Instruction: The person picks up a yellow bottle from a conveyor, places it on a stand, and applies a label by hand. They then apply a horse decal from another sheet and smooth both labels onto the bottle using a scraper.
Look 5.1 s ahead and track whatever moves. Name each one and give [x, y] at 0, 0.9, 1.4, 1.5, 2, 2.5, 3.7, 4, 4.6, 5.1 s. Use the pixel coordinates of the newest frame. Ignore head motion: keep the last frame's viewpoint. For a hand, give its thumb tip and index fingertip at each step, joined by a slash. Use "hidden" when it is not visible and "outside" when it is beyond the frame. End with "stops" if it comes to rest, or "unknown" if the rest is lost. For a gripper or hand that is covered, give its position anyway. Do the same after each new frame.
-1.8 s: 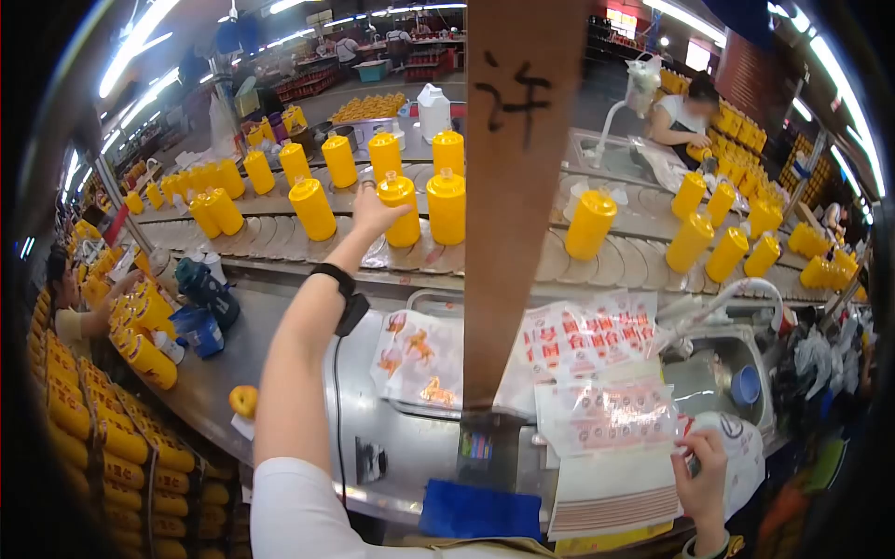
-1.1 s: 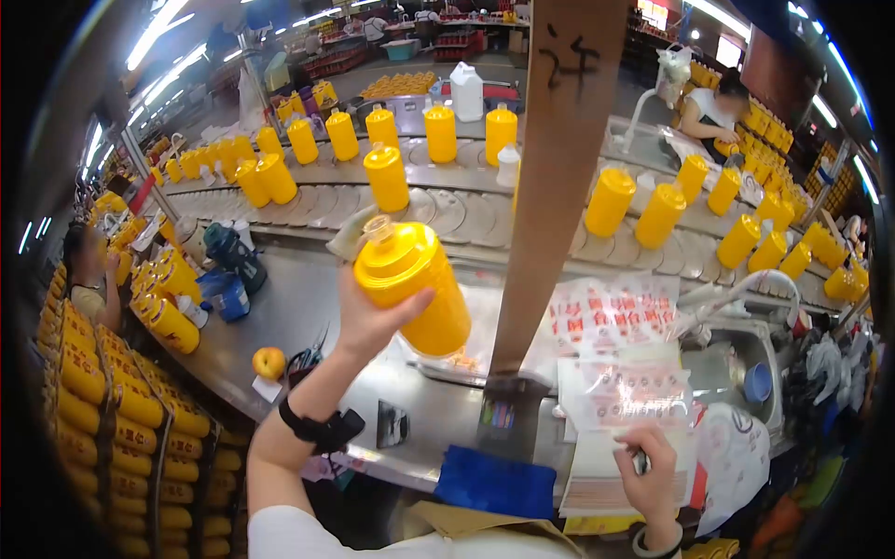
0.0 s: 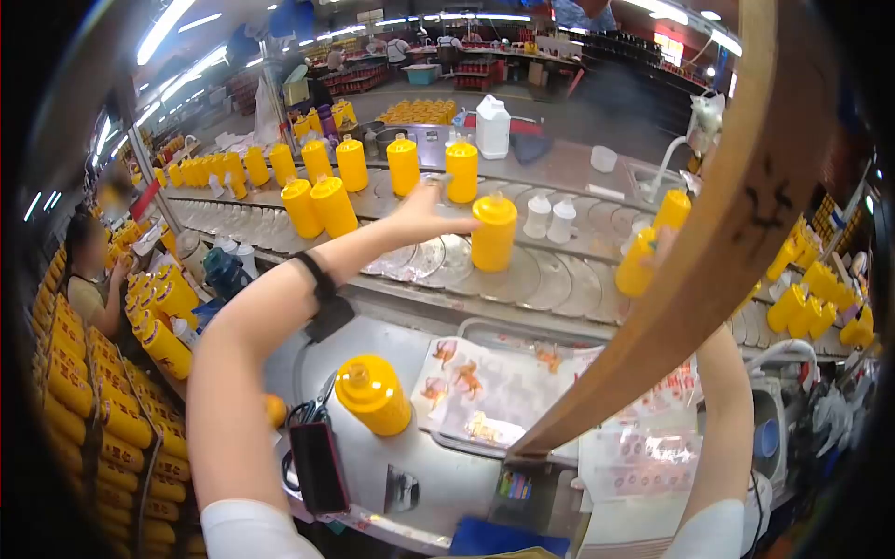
yellow bottle: [638, 264] [424, 293] [387, 334] stops
yellow bottle: [492, 232] [324, 263] [304, 333] [312, 339] stops
yellow bottle: [301, 208] [301, 208] [301, 208] [301, 208] [404, 224] [425, 223] [345, 313] [342, 313] [347, 300] [347, 300]
yellow bottle: [333, 205] [333, 205] [333, 205] [333, 205] [434, 221] [485, 228] [378, 317] [375, 315] [681, 528] hidden
left hand: [476, 223]/[446, 180] [347, 253]/[340, 222] [321, 310]/[293, 281] [318, 256]/[282, 235] [441, 191]/[410, 187] [438, 181]/[429, 192] [369, 269]/[348, 270] [358, 280]/[329, 262] outside/[498, 530] outside/[603, 531]
right hand: [643, 259]/[656, 238] [438, 304]/[440, 268] [367, 313]/[371, 288] [380, 269]/[387, 245] [455, 223]/[462, 196] [497, 233]/[511, 205] [407, 307]/[414, 277] [420, 299]/[431, 264] [679, 504]/[711, 460] outside/[741, 531]

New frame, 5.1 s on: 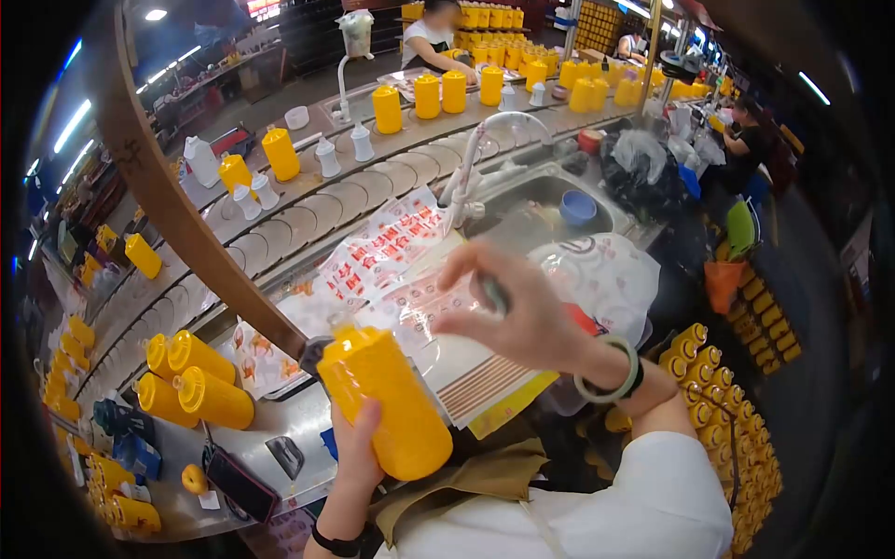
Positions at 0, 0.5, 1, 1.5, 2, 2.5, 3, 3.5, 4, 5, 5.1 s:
yellow bottle: [385, 401] [463, 300] [483, 277] [519, 228] [516, 222] [441, 301] [345, 419] [324, 401] [331, 401] [361, 384] [363, 382]
left hand: [373, 399]/[369, 363] [432, 324]/[439, 308] [473, 325]/[459, 307] [325, 407]/[328, 392] [326, 425]/[326, 407] [374, 374]/[393, 365] [349, 412]/[361, 402] [352, 409]/[320, 388] [397, 449]/[323, 408] [396, 444]/[323, 398] [397, 443]/[323, 397]
right hand: [440, 329]/[450, 273] [503, 334]/[490, 298] [506, 310]/[522, 270] [522, 239]/[529, 205] [517, 236]/[526, 196] [464, 347]/[471, 276] [412, 468]/[380, 392] [406, 442]/[378, 391] [444, 358]/[447, 349] [639, 295]/[657, 295] [645, 317]/[655, 326]

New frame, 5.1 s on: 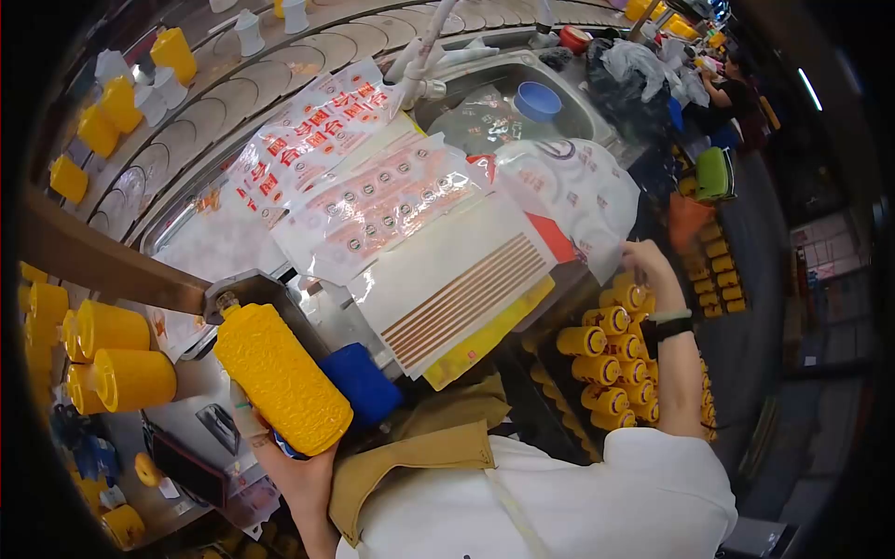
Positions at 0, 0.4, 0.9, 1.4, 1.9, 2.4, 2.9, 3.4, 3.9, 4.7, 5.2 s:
purple patterned label strip: hidden hidden [570, 153] [567, 156] [563, 158] [565, 161] [566, 161] [540, 113] [254, 278] [185, 307] [150, 340]
white sheet with curved purple decals: [573, 193] [591, 196] [582, 200] [336, 210] stops
left hand: [342, 421]/[238, 374] [332, 421]/[240, 385] [335, 421]/[237, 381] [338, 420]/[237, 378] [338, 428]/[236, 384] [339, 423]/[233, 382] [334, 425]/[231, 385] [285, 430]/[232, 374] [280, 395]/[224, 349] [290, 376]/[218, 342] [294, 373]/[241, 335]
right hand: [621, 246]/[630, 257] [650, 231]/[647, 233] [626, 229]/[635, 215] [520, 130]/[521, 130] [561, 147]/[556, 142] [554, 151]/[558, 148] [555, 146]/[558, 144] [541, 97]/[534, 96] [293, 241]/[294, 232] [226, 266]/[219, 264] [185, 301]/[173, 304]

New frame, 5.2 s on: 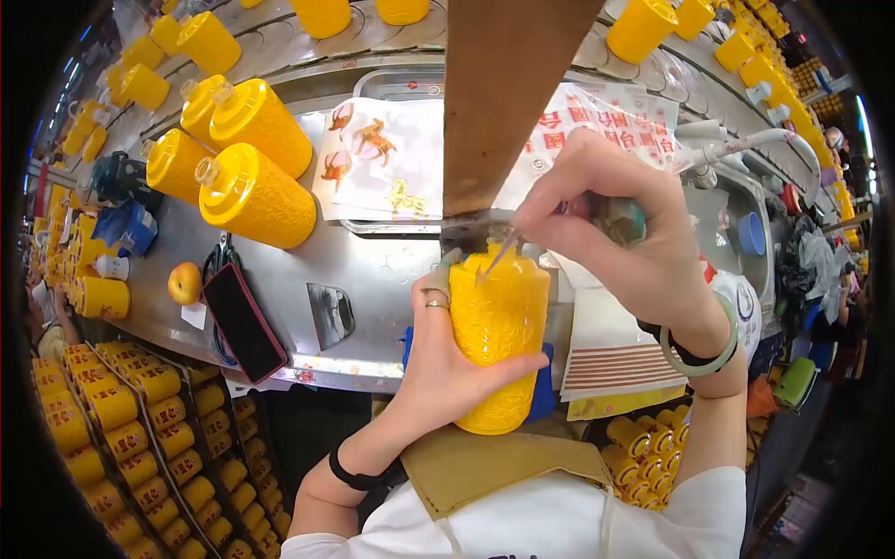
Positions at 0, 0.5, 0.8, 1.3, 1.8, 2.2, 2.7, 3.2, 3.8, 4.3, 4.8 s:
purple patterned label strip: [499, 256] [531, 269] [543, 259] [520, 264] [514, 267] [506, 268] [512, 268] [503, 268] [510, 267] [500, 268] [499, 269]
left hand: [532, 358]/[474, 271] [525, 348]/[468, 248] [526, 335]/[500, 268] [510, 337]/[489, 266] [532, 345]/[505, 260] [505, 346]/[475, 273] [515, 348]/[491, 276] [525, 343]/[486, 268] [523, 341]/[498, 268] [509, 348]/[458, 265] [496, 348]/[455, 265]
right hand: [541, 233]/[538, 229] [576, 227]/[574, 223] [574, 226]/[572, 223] [564, 279]/[552, 243] [536, 304]/[530, 267] [553, 287]/[542, 268] [549, 285]/[537, 268] [537, 288]/[525, 268] [541, 284]/[531, 266] [552, 282]/[544, 265] [562, 274]/[552, 260]

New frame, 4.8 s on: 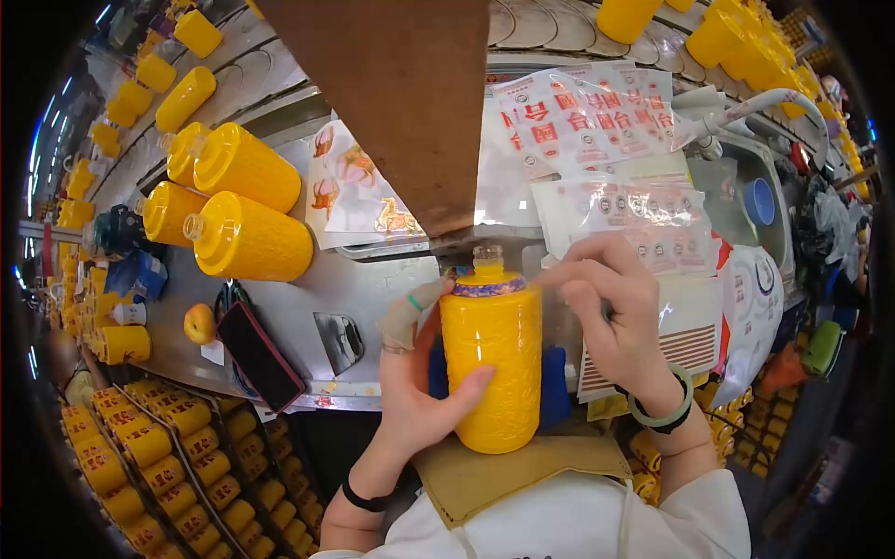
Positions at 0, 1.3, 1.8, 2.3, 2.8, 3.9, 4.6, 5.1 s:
purple patterned label strip: [488, 289] [491, 290] [490, 290] [491, 291] [495, 291] [495, 290] [495, 290] [512, 285]
left hand: [495, 369]/[443, 290] [506, 372]/[463, 298] [509, 373]/[449, 282] [505, 374]/[452, 293] [506, 372]/[468, 293] [506, 387]/[463, 290] [352, 277]/[463, 255] [387, 302]/[446, 259]
right hand: [555, 288]/[544, 273] [540, 321]/[527, 286] [541, 314]/[534, 276] [542, 313]/[535, 272] [534, 322]/[527, 280] [539, 322]/[528, 282] [556, 327]/[552, 282] [514, 425]/[533, 338]

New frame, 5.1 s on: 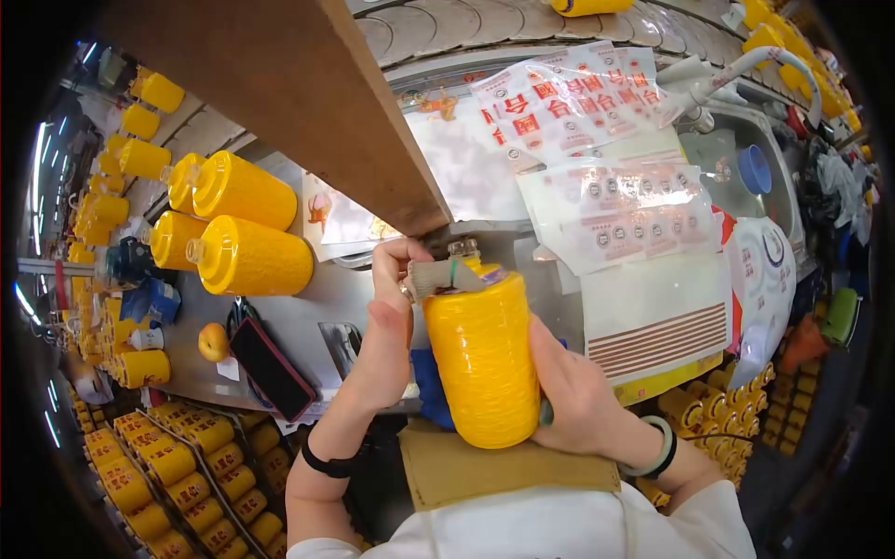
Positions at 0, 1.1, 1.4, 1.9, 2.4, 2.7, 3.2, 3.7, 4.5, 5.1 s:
purple patterned label strip: [491, 278] [484, 280] [476, 281] [464, 283] [502, 273] [474, 283] [473, 283] [502, 276] [485, 285] [473, 291]
left hand: [361, 303]/[430, 259] [444, 347]/[450, 274] [540, 361]/[514, 277] [473, 367]/[424, 273] [495, 352]/[470, 277] [500, 339]/[456, 267] [480, 348]/[450, 284] [407, 313]/[474, 276] [418, 308]/[446, 254] [431, 300]/[443, 260]
right hand: [516, 420]/[522, 330] [504, 340]/[514, 279] [534, 316]/[540, 261] [510, 328]/[503, 276] [529, 316]/[525, 263] [562, 317]/[559, 266] [505, 338]/[499, 276] [520, 459]/[537, 320] [538, 395]/[523, 337] [537, 399]/[534, 332]

